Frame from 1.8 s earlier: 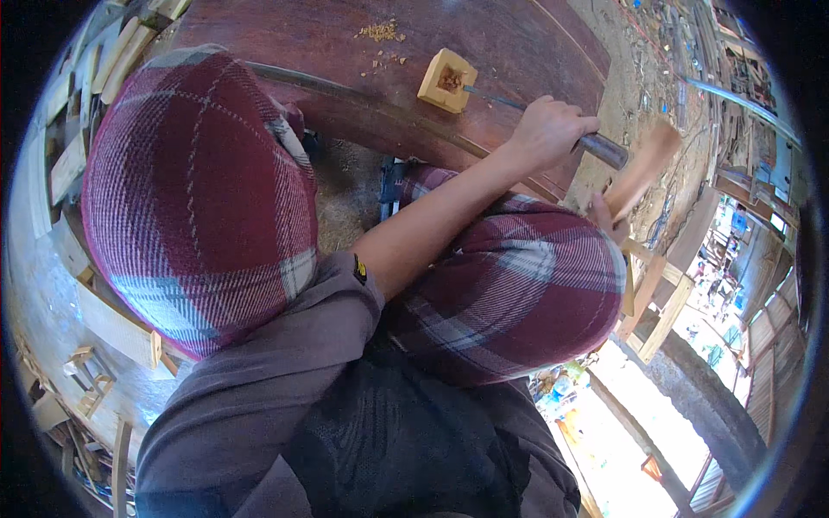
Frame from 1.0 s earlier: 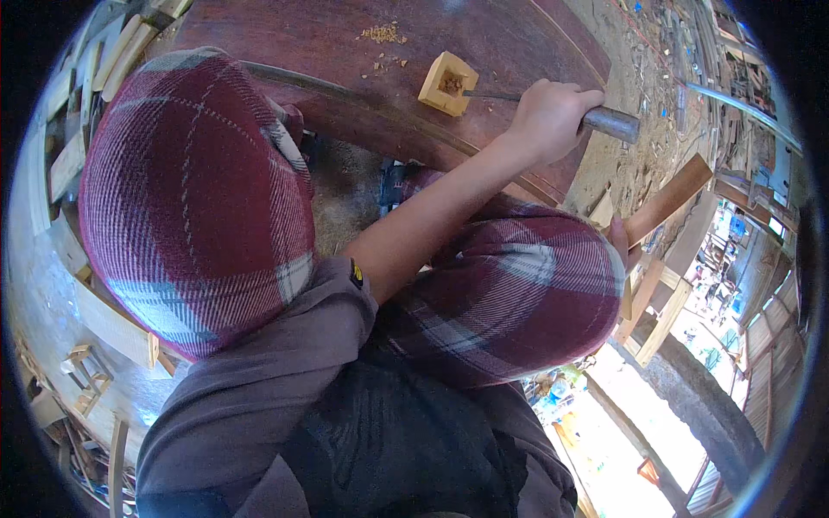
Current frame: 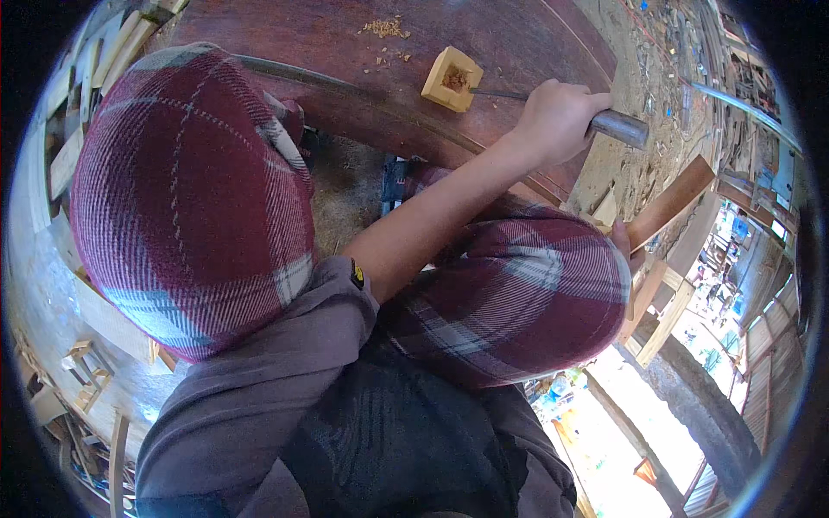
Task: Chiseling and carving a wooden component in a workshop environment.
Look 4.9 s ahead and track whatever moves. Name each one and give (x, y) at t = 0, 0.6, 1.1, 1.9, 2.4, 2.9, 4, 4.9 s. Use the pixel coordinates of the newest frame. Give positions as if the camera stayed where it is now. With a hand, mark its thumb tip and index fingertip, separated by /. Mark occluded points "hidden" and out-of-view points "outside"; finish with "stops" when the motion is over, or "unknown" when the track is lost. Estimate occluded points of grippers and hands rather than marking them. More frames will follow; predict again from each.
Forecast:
metal chisel with dark wooden handle: (570, 110) (570, 110) (567, 110) (573, 108) (570, 97) (549, 102) (557, 115) (562, 93)
long wooden mallet stick: (666, 208) (669, 212) (694, 270) (676, 222) (681, 226) (615, 155) (683, 245) (665, 214)
left hand: (589, 128)/(600, 115) (586, 127)/(596, 117) (584, 125)/(594, 113) (593, 125)/(604, 110) (592, 113)/(601, 93) (571, 119)/(577, 109) (583, 132)/(590, 124) (587, 110)/(594, 90)
right hand: (618, 240)/(626, 231) (614, 244)/(627, 234) (627, 242)/(628, 242) (607, 230)/(623, 230) (597, 211)/(617, 213) (572, 183)/(594, 184) (619, 200)/(638, 205) (621, 208)/(630, 222)

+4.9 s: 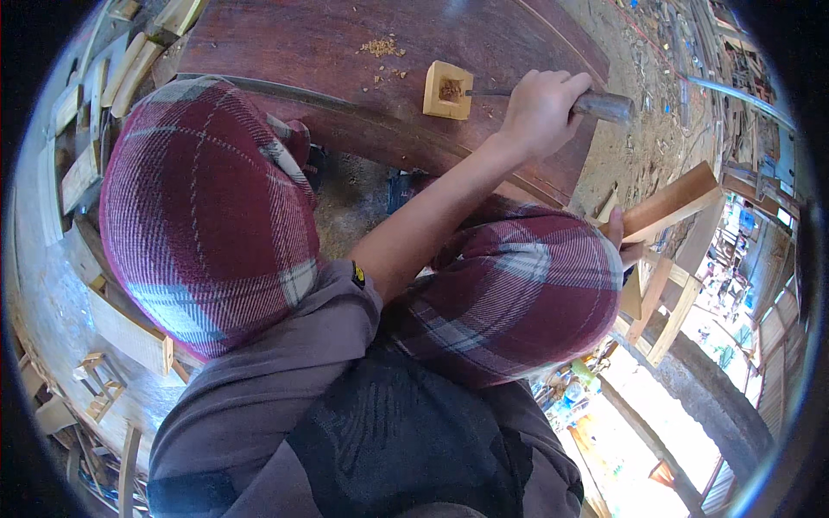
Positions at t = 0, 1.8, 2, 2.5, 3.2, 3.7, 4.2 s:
metal chisel with dark wooden handle: (553, 100) (539, 96) (534, 111) (552, 95) (534, 93) (556, 112) (548, 109)
long wooden mallet stick: (663, 210) (660, 181) (627, 154) (665, 197) (659, 197) (663, 208) (664, 206)
left hand: (579, 114)/(584, 93) (589, 118)/(595, 106) (562, 117)/(568, 106) (577, 108)/(584, 89) (562, 104)/(571, 91) (578, 127)/(587, 107) (571, 124)/(580, 107)
right hand: (619, 208)/(630, 221) (618, 191)/(619, 193) (595, 164)/(605, 185) (628, 198)/(632, 208) (601, 203)/(619, 207) (607, 219)/(633, 213) (626, 211)/(631, 217)

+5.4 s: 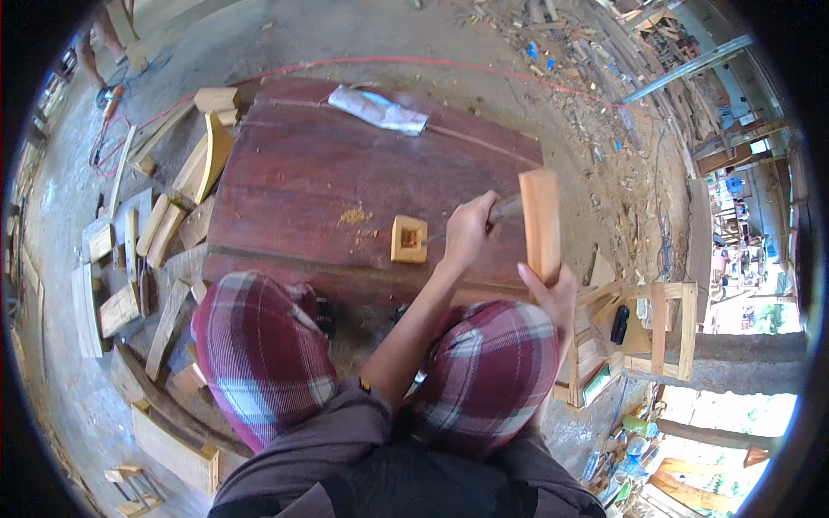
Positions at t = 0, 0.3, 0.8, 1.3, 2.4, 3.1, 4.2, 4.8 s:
metal chisel with dark wooden handle: (479, 219) (480, 223) (483, 233) (475, 231) (495, 233) (482, 225) stops
long wooden mallet stick: (543, 240) (535, 244) (607, 268) (534, 248) (589, 254) (580, 250) (583, 238) (559, 235)
left hand: (497, 219)/(496, 204) (495, 229)/(495, 213) (497, 237)/(499, 223) (492, 237)/(495, 223) (509, 240)/(517, 225) (501, 229)/(503, 213) (505, 235)/(509, 220) (506, 235)/(510, 220)
right hand: (534, 268)/(551, 266) (524, 275)/(535, 272) (563, 271)/(566, 270) (524, 276)/(537, 269) (557, 278)/(570, 274) (550, 275)/(567, 272) (553, 271)/(575, 267) (537, 272)/(567, 266)

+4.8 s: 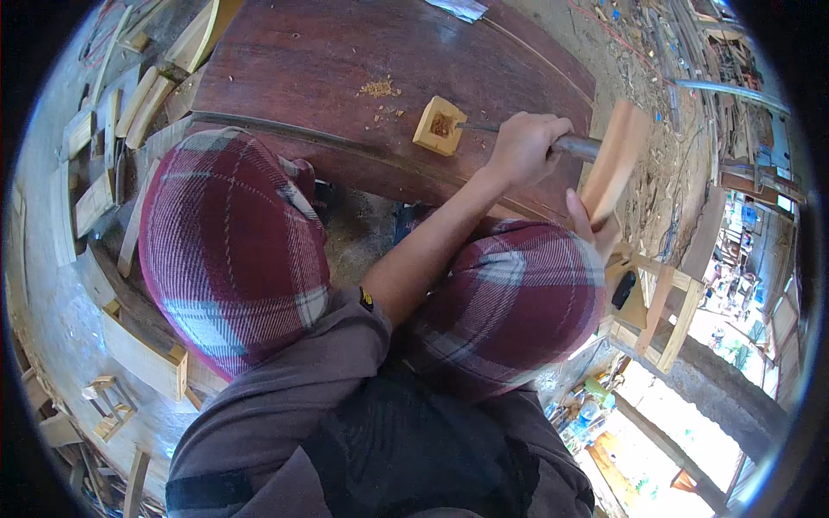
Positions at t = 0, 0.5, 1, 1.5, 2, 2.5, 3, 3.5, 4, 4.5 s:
metal chisel with dark wooden handle: (536, 139) (543, 145) (535, 143) (544, 146) (513, 107) (511, 107) (480, 75) (414, 81) (399, 87) (705, 287)
long wooden mallet stick: (610, 175) (680, 227) (610, 172) (639, 203) (605, 188) (575, 178) (541, 161) (528, 168) stops
black plastic device: (623, 289) (623, 289) (623, 289) (623, 289) (623, 289) (623, 289) (623, 289) (623, 289) (620, 282) (703, 292)
left hand: (558, 152)/(568, 139) (559, 157)/(567, 148) (553, 156)/(562, 147) (559, 160)/(570, 151) (539, 100)/(535, 94) (532, 106)/(526, 93) (511, 75)/(503, 67) (441, 90)/(430, 65) (437, 97)/(430, 76) (686, 331)/(774, 173)
right hand: (580, 205)/(605, 211) (610, 223)/(630, 225) (583, 199)/(599, 206) (596, 215)/(607, 216) (571, 204)/(584, 212) (542, 202)/(564, 201) (518, 180)/(540, 185) (515, 158)/(540, 160) (611, 294)/(614, 298) (695, 347)/(717, 335)

